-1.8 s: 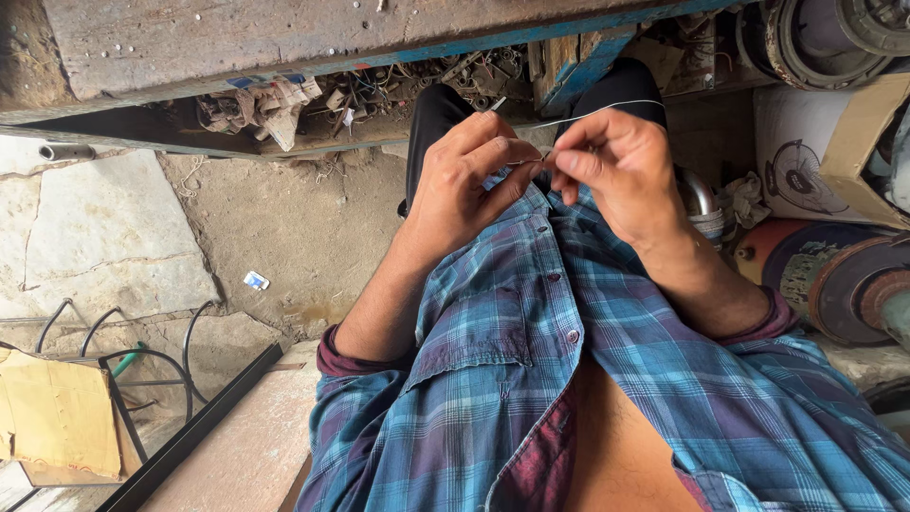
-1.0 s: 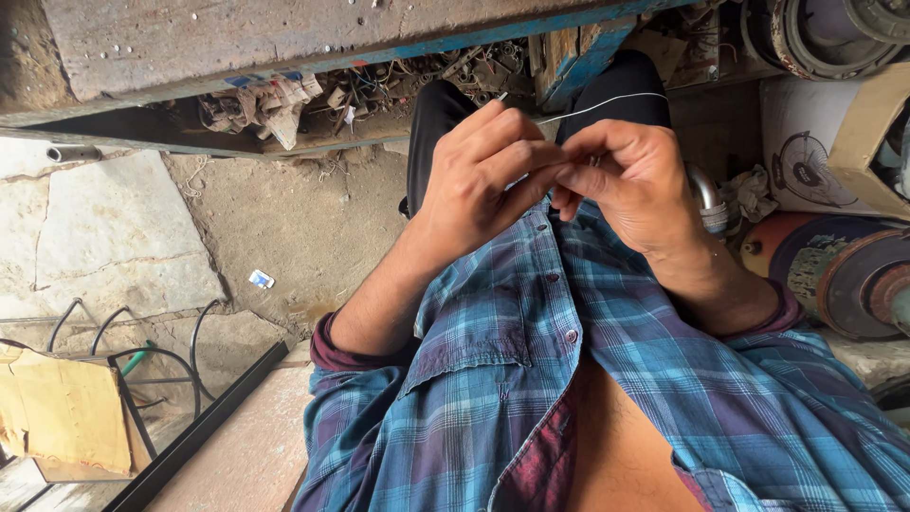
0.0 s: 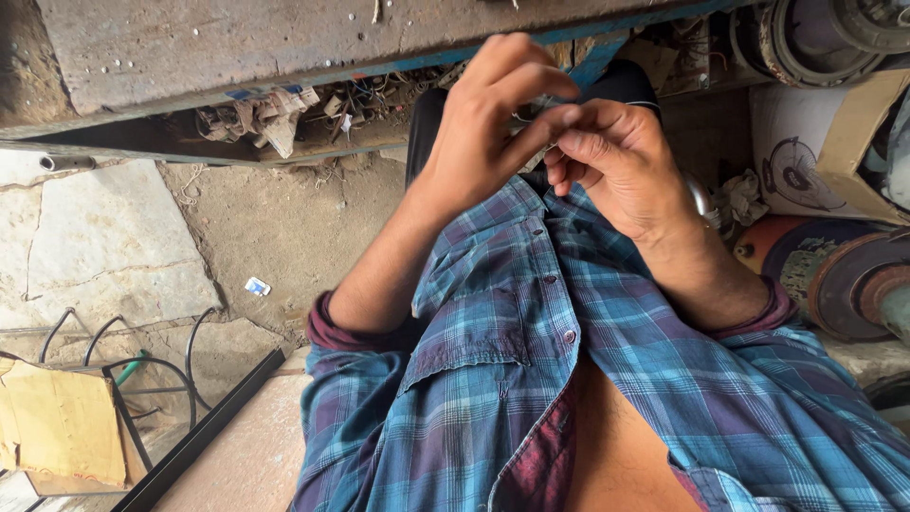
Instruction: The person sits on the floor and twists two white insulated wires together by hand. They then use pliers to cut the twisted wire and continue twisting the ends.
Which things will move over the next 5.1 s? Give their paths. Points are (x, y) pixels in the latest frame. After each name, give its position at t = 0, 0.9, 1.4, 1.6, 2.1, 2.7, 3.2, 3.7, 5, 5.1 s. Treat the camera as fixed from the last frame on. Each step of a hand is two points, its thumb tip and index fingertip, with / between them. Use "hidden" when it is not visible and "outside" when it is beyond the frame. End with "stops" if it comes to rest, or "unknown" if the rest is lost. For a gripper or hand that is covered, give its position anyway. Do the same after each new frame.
thin white wire: (640, 104) (560, 101) (553, 107) (553, 106) (565, 108) (576, 91) (596, 71) (580, 79) (592, 108) (593, 109)
left hand: (570, 118)/(561, 97) (546, 147)/(537, 132) (546, 146)/(540, 128) (539, 141)/(531, 116) (544, 147)/(540, 114) (548, 169)/(552, 124) (503, 148)/(503, 155) (489, 168)/(488, 171) (582, 122)/(584, 101) (582, 122)/(581, 105)
right hand: (574, 133)/(561, 133) (572, 117)/(568, 115) (563, 121)/(558, 117) (563, 128)/(567, 117) (568, 120)/(580, 105) (582, 102)/(593, 91) (602, 77)/(622, 70) (575, 92)/(594, 82) (592, 113)/(616, 108) (592, 112)/(615, 104)

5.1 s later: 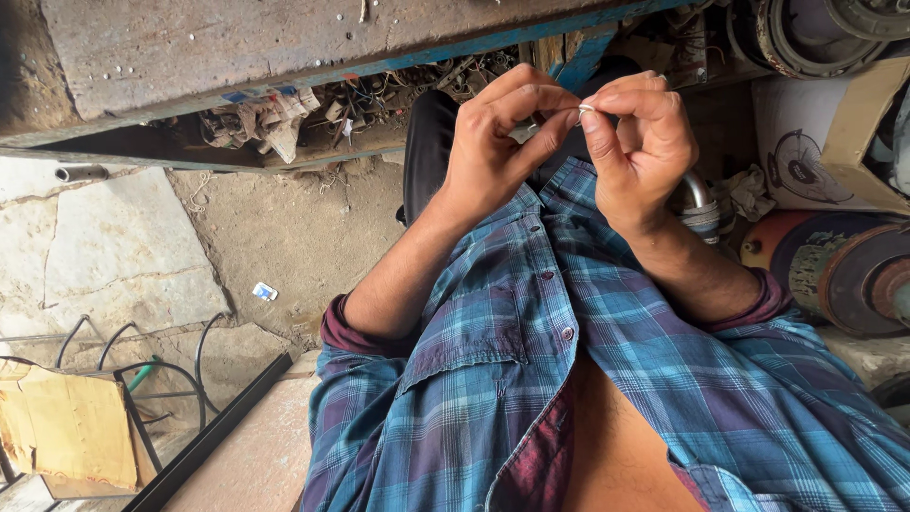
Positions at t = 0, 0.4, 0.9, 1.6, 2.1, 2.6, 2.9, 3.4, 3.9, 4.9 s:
thin white wire: (586, 108) (575, 105) (575, 97) (577, 98) (552, 113) (546, 138) (553, 139) (546, 136) (551, 148) (553, 140)
left hand: (575, 121)/(574, 104) (559, 122)/(551, 112) (548, 124)/(543, 114) (576, 116)/(565, 96) (538, 129)/(533, 120) (552, 161)/(549, 118) (541, 147)/(540, 135) (528, 125)/(522, 112) (536, 141)/(510, 141) (535, 127)/(494, 155)
right hand: (585, 111)/(609, 103) (594, 96)/(615, 82) (612, 78)/(642, 71) (593, 95)/(616, 79) (573, 105)/(598, 95) (557, 135)/(572, 121) (552, 140)/(559, 127) (560, 142)/(570, 120) (558, 163)/(551, 139) (573, 146)/(577, 143)

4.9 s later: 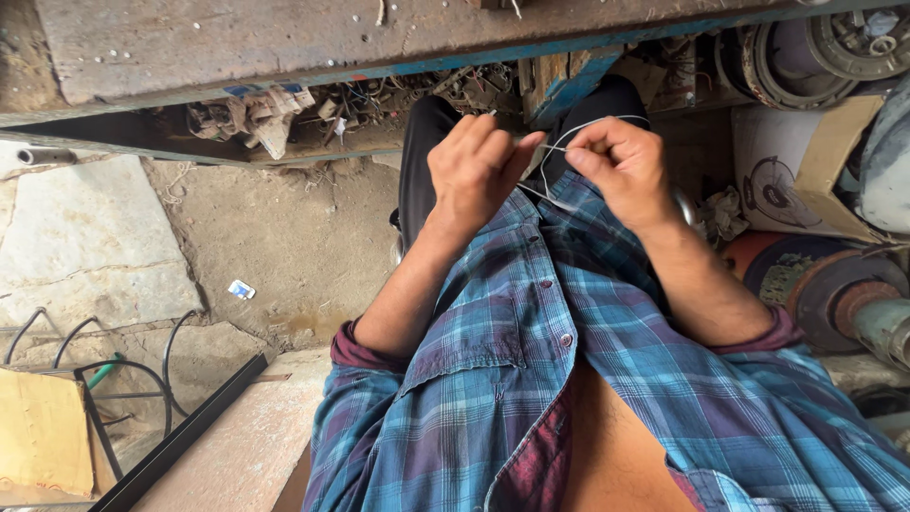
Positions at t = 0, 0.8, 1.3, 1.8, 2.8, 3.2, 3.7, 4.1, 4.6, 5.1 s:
thin white wire: (555, 148) (537, 167) (532, 93) (522, 103) (512, 125) (549, 109) (535, 131) (528, 62) (527, 80) (533, 124)
left hand: (539, 135)/(498, 160) (195, 172)/(196, 195) (367, 149)/(372, 168) (487, 172)/(492, 199) (485, 165)/(471, 173) (499, 149)/(490, 153) (522, 141)/(513, 138) (517, 134)/(507, 132) (531, 134)/(523, 129) (506, 71)/(507, 40)
right hand: (572, 155)/(576, 153) (830, 129)/(851, 118) unknown

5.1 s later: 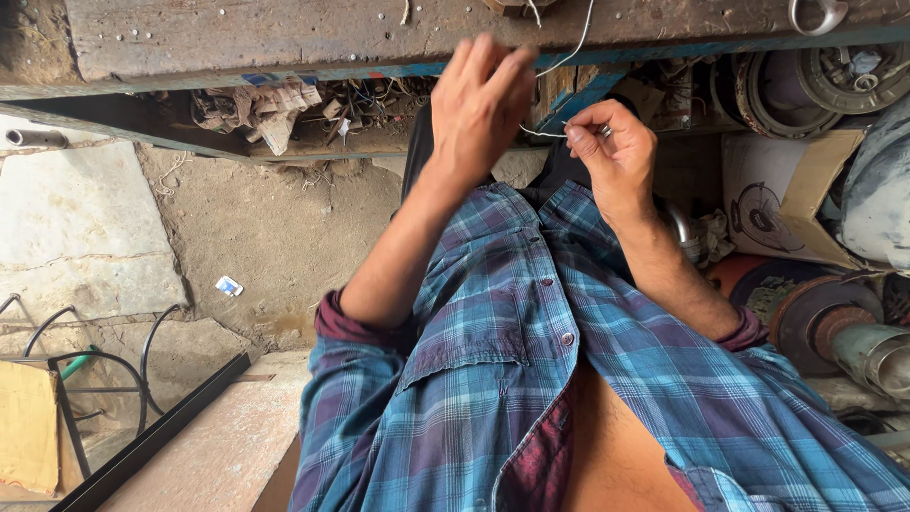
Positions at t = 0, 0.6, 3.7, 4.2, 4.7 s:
thin white wire: (547, 134) (537, 110) (529, 74) stops
left hand: (528, 81)/(533, 51) (524, 10)/outside unknown
right hand: (569, 130)/(574, 125) (576, 111)/(581, 110) (571, 7)/(563, 6) (575, 2)/(563, 3) (578, 1)/outside

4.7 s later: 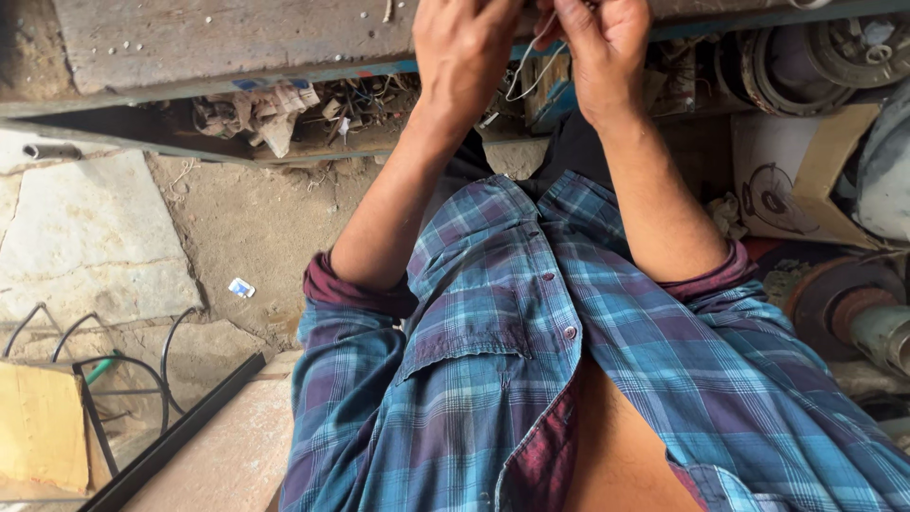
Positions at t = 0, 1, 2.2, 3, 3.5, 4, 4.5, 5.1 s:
thin white wire: (522, 74) (523, 74) (519, 80) (522, 80) (515, 92) (537, 74) (538, 79) (543, 82)
right hand: outside outside (532, 36)/(540, 29) (530, 31)/(534, 10) (534, 22)/(537, 27) (565, 3)/(573, 6) (552, 17)/(557, 22) outside/(568, 32)

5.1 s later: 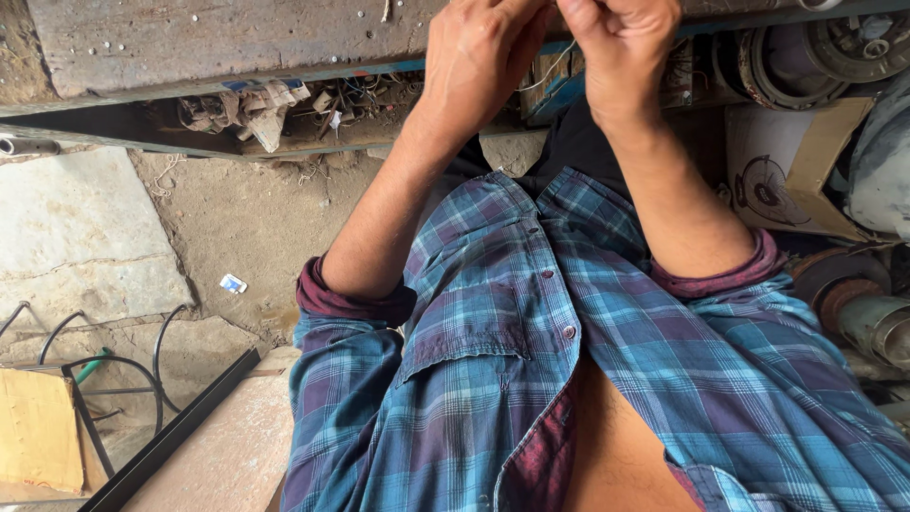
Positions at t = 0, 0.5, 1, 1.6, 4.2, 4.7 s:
left hand: (543, 17)/(545, 1) (537, 17)/outside (548, 12)/(522, 22) (531, 11)/outside (529, 13)/outside (526, 22)/outside
right hand: outside/(569, 23) outside/(580, 12) outside/(583, 22) outside/(563, 16) (551, 11)/(550, 6) (567, 8)/(560, 8)

